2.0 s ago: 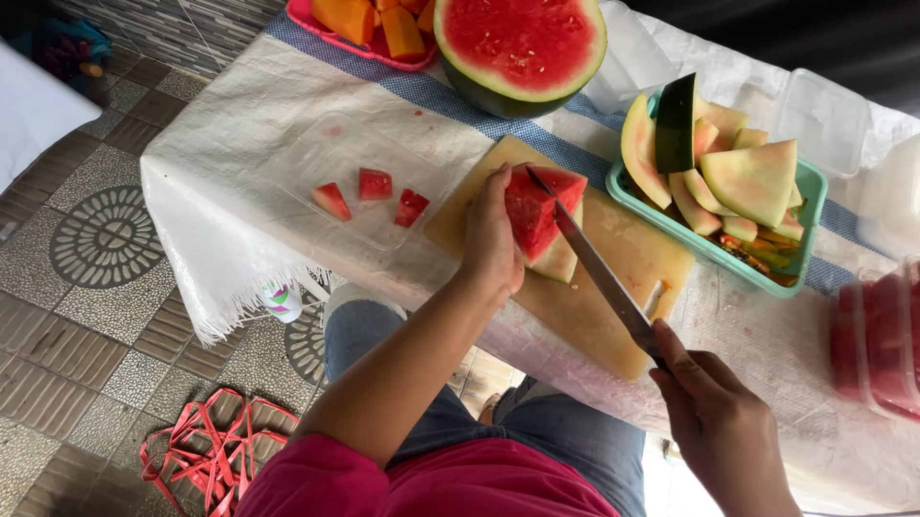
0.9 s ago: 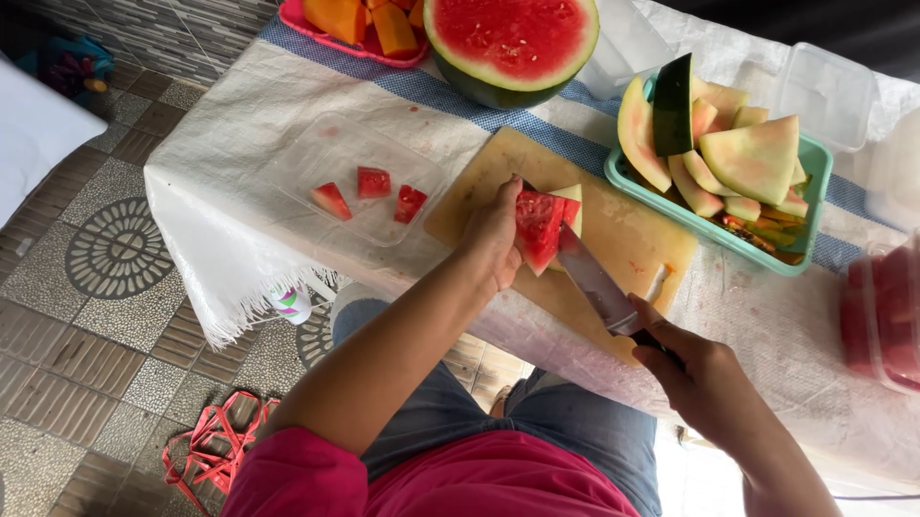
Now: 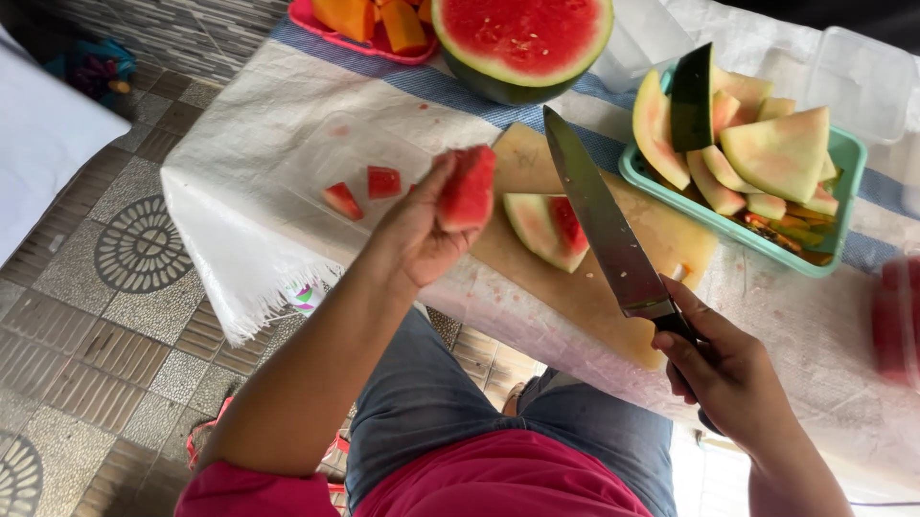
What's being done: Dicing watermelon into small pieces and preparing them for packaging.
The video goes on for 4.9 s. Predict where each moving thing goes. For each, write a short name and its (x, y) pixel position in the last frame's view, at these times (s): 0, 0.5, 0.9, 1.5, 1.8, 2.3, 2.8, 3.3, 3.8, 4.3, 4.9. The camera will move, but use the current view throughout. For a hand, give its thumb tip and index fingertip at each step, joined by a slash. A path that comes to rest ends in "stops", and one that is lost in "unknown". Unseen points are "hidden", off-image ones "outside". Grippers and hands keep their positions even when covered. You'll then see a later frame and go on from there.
black-handled kitchen knife: (628, 267) (537, 266) (494, 263) (489, 259) (485, 254) (478, 237) stops
large watermelon flesh chunk: (467, 188) (391, 172) (389, 179) (377, 163) (378, 161) (382, 155) (380, 157) (373, 151) (370, 147) (368, 138) (363, 144)
left hand: (451, 151)/(472, 160) (366, 131)/(390, 143) (343, 131)/(387, 143) (370, 117)/(388, 140) (369, 109)/(390, 130) (373, 116)/(396, 136) (370, 115)/(395, 141) (371, 112)/(404, 138) (360, 110)/(404, 136) (350, 113)/(384, 136) (350, 123)/(367, 135)
right hand: (664, 343)/(665, 279) (580, 329)/(573, 270) (551, 318)/(531, 269) (559, 315)/(536, 268) (561, 311)/(536, 266) (546, 293)/(516, 249) (543, 286)/(510, 258) (537, 282)/(505, 262) (543, 277)/(499, 252) (545, 275)/(504, 250) (555, 280)/(511, 257)

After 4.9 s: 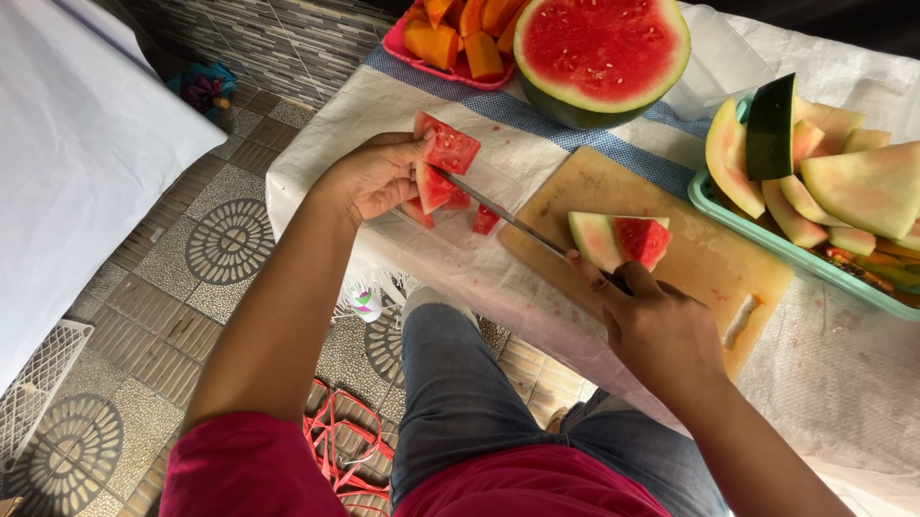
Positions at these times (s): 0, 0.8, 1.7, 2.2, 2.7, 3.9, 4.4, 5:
black-handled kitchen knife: (540, 240) (574, 257) (511, 269) (498, 261) (493, 255) (507, 247) (498, 248) (573, 237)
large watermelon flesh chunk: (443, 155) (414, 144) (417, 149) (430, 163) (434, 169) (415, 166) (417, 170) (424, 185)
left hand: (434, 136)/(447, 148) (407, 142)/(413, 141) (412, 151)/(390, 141) (427, 169)/(405, 152) (434, 179)/(413, 163) (409, 155)/(411, 166) (414, 157)/(417, 170) (412, 137)/(388, 100)
right hand: (618, 291)/(576, 265) (625, 324)/(607, 260) (553, 320)/(535, 273) (539, 304)/(516, 258) (523, 307)/(511, 251) (566, 313)/(540, 267) (544, 310)/(520, 258) (616, 311)/(609, 242)

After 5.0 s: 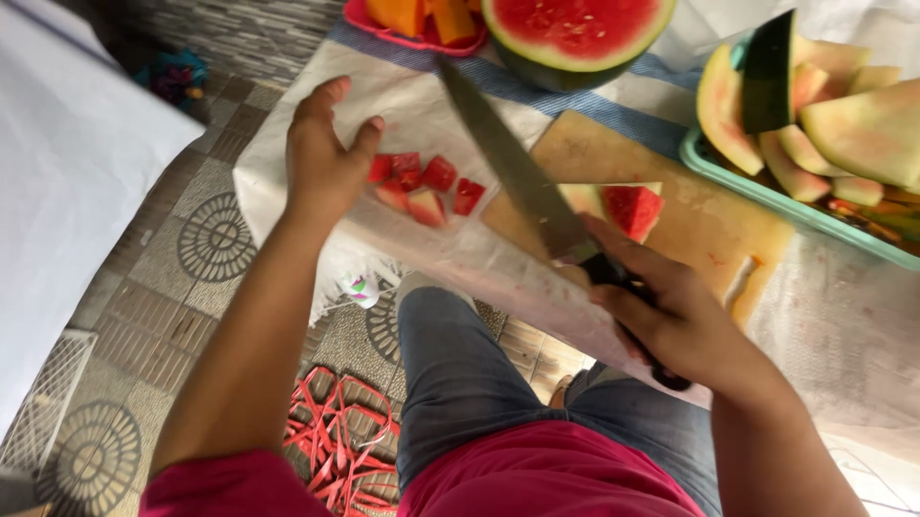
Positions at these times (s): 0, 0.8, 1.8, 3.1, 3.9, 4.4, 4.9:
black-handled kitchen knife: (551, 215) (844, 223) (522, 230) (495, 248) (702, 244) (711, 249) (736, 246)
small watermelon flesh wedge: (632, 210) (608, 193) (426, 138) (384, 158) (379, 148) (380, 134) (376, 132)
left hand: (374, 119)/(344, 80) (616, 221)/(629, 171) (398, 109)/(440, 127) (397, 126)/(374, 134) (353, 150)/(385, 130) (386, 155)/(355, 126) (369, 137)/(367, 119)
right hand: (600, 292)/(589, 218) (833, 324)/(884, 243) (579, 308)/(562, 243) (539, 297)/(518, 235) (738, 341)/(742, 252) (744, 347)/(751, 257) (764, 344)/(779, 255)

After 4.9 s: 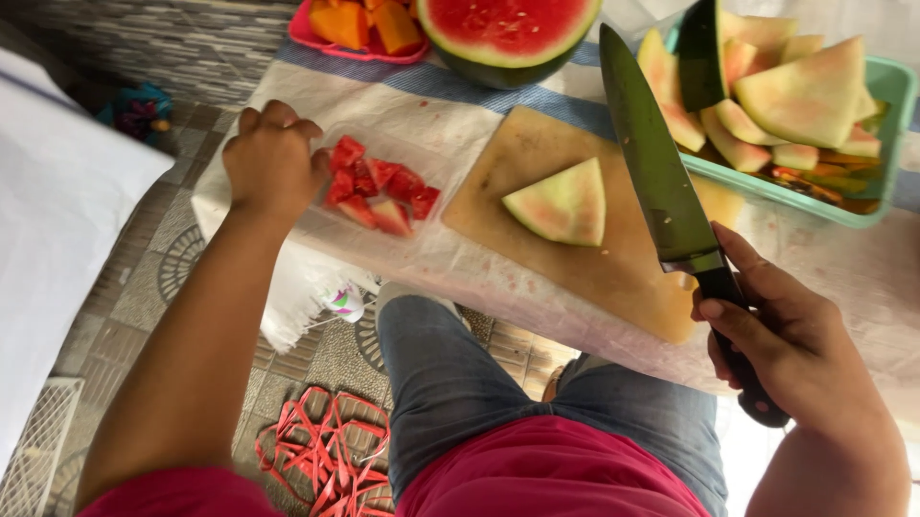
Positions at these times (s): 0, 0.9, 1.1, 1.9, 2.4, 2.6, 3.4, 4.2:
black-handled kitchen knife: (678, 221) outside outside (854, 162) outside outside outside (681, 68)
half watermelon: (507, 26) (507, 26) (507, 26) (507, 26) (507, 26) (507, 26) outside (559, 135)
triangular watermelon rind: (562, 204) (612, 201) (729, 107) (794, 73) stops
left hand: (320, 152)/(315, 136) (587, 188)/(579, 203) (705, 110)/(707, 111) (465, 189)/(466, 200) (373, 171)/(384, 172) (393, 16)/(386, 40) outside (431, 86)/(500, 131)
right hand: (713, 313)/(719, 226) outside outside (829, 265)/(859, 193) (623, 40)/(646, 14) (570, 6)/outside (548, 16)/outside (644, 203)/(652, 168)

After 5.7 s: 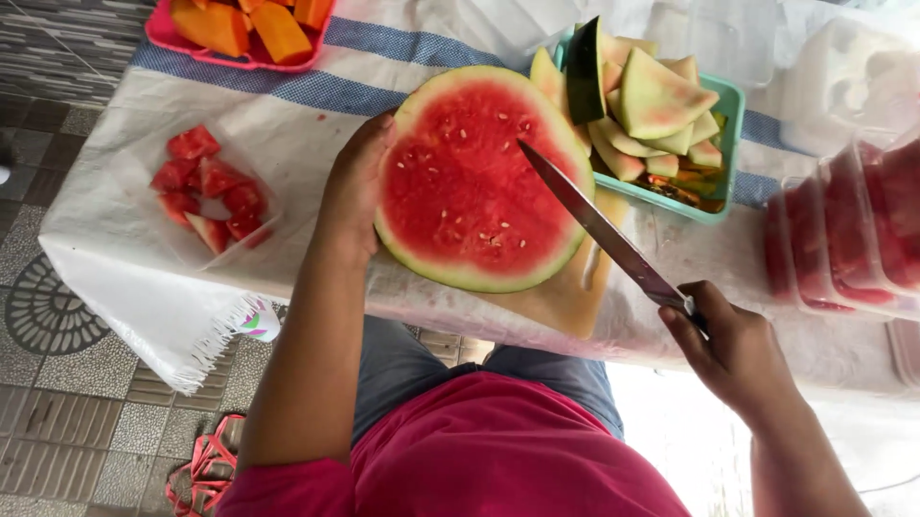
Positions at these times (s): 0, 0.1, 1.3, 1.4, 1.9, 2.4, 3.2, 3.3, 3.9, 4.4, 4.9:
black-handled kitchen knife: (627, 256) (623, 258) (609, 248) (605, 247) (566, 218) (534, 200) (525, 209) (525, 193) (527, 229) (524, 230) (518, 226)
half watermelon: (483, 180) (483, 179) (484, 179) (485, 179) (489, 176) (492, 184) (496, 198) (501, 185) (507, 202) (506, 198) (499, 192)
left hand: (390, 117)/(422, 118) (390, 117)/(420, 118) (388, 113)/(398, 133) (385, 112)/(400, 134) (387, 114)/(399, 135) (374, 140)/(388, 159) (379, 149)/(401, 164) (383, 139)/(403, 156) (472, 281)/(418, 165) (468, 284)/(425, 163) (444, 270)/(410, 164)
right hand: (670, 319)/(682, 301) (671, 319)/(684, 304) (649, 302)/(672, 288) (644, 298)/(664, 285) (603, 275)/(632, 261) (581, 264)/(594, 239) (586, 268)/(598, 248) (574, 269)/(586, 261) (573, 289)/(588, 273) (585, 298)/(593, 281) (582, 283)/(586, 285)

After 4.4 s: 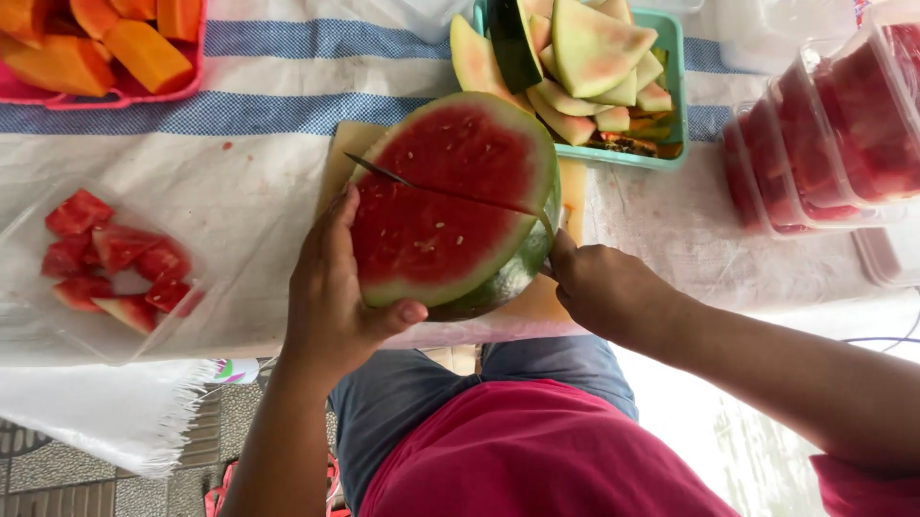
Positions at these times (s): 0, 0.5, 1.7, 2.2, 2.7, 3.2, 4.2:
black-handled kitchen knife: (482, 227) (474, 223) (520, 258) (523, 279) (536, 255) (543, 254) (567, 232)
half watermelon: (453, 205) (437, 203) (442, 235) (473, 242) (494, 225) (484, 222) (466, 202)
left hand: (433, 320)/(353, 191) (403, 310)/(336, 195) (520, 269)/(469, 208) (522, 270)/(485, 207) (507, 293)/(487, 154) (458, 322)/(448, 156) (415, 90)/(413, 90)
right hand: (561, 284)/(565, 264) (554, 268)/(559, 269) (544, 308)/(547, 285) (535, 325)/(538, 294) (575, 280)/(558, 255) (574, 277)/(557, 239) (572, 240)/(585, 235)

